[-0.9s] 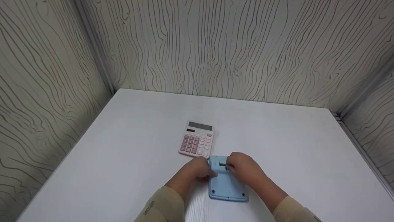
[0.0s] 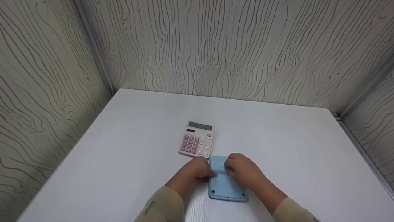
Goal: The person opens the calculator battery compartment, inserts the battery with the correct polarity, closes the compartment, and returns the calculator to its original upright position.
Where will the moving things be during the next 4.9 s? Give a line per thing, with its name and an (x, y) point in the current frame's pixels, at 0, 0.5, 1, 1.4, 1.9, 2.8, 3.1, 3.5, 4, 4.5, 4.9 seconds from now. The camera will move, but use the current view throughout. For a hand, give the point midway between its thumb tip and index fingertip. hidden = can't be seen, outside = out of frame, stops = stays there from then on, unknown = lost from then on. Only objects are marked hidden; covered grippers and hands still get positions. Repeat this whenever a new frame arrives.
blue calculator: (227, 179) (227, 179) (227, 179) (227, 179) (228, 178) (230, 175) (232, 170) (233, 163) (235, 160) stops
left hand: (219, 180) (219, 180) (219, 180) (219, 180) (219, 180) (219, 175) (223, 170) (227, 163) (238, 160) (236, 155) (234, 158)
right hand: (230, 173) (230, 174) (231, 174) (239, 173) (244, 174) (247, 169) (249, 164) (245, 155) (239, 152) (242, 148) (242, 146)

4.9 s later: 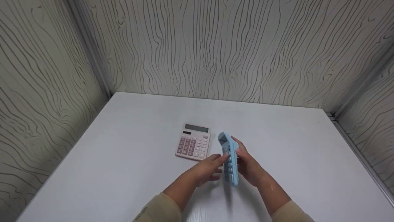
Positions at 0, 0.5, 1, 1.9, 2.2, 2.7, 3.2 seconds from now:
blue calculator: (231, 160) (230, 158) (233, 157) (242, 152) (243, 151) (244, 152) (242, 149)
right hand: (238, 147) (242, 150) (253, 148) (261, 155) (264, 161) stops

